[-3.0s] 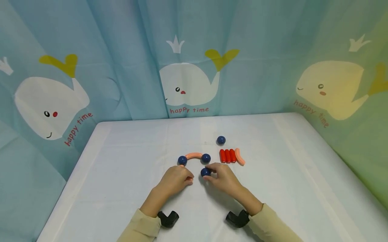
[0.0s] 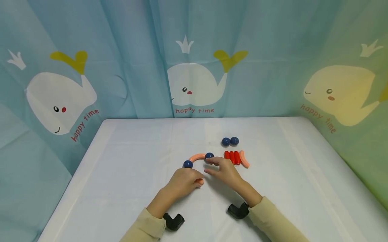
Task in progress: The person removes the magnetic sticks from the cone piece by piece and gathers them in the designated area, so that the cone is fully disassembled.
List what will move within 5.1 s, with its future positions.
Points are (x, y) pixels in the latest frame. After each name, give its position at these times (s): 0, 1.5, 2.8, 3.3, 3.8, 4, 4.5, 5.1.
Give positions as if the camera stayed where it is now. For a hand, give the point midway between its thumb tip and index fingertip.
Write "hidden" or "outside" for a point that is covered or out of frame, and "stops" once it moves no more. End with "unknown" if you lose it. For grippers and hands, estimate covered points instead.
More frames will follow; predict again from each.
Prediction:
curved peach magnetic stick: (194, 179) (195, 179) (226, 159) (243, 156) (253, 157) (252, 158) stops
left hand: (209, 182) (199, 164) stops
right hand: (213, 166) (207, 182) (238, 164) (254, 157) (264, 160) (263, 162) (260, 163) (261, 158)

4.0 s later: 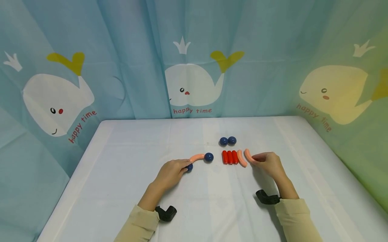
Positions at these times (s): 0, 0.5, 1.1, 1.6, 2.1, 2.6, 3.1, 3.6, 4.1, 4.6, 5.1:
dark blue magnetic ball: (189, 167) (189, 167) (189, 167) (191, 169) (195, 172) (198, 174) (197, 175) (200, 178) (201, 177) (216, 159) (231, 146)
curved peach magnetic stick: (196, 157) (196, 157) (196, 157) (195, 157) (196, 158) (195, 160) (193, 163) (189, 171) stops
dark blue magnetic ball: (209, 157) (209, 157) (208, 156) (206, 154) (206, 153) (203, 153) (199, 154) (189, 157) stops
left hand: (197, 166) (197, 166) (198, 166) (199, 169) (203, 173) (205, 174) (201, 173) (201, 178) stops
right hand: (260, 161) (257, 162) (258, 157) (233, 160) (210, 168) (206, 172) (202, 176) (204, 180) (206, 179) (222, 160) (237, 146)

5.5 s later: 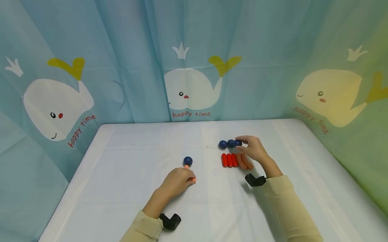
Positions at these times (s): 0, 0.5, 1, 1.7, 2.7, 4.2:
curved peach magnetic stick: (189, 175) (189, 175) (189, 176) (190, 177) (191, 177) (210, 169)
dark blue magnetic ball: (188, 161) (188, 161) (188, 161) (188, 161) (187, 162) (197, 153)
left hand: (202, 181) (203, 181) (203, 181) (203, 183) (197, 160) (205, 151)
right hand: (243, 144) (246, 143) (246, 142) (221, 155) (202, 177) (222, 174)

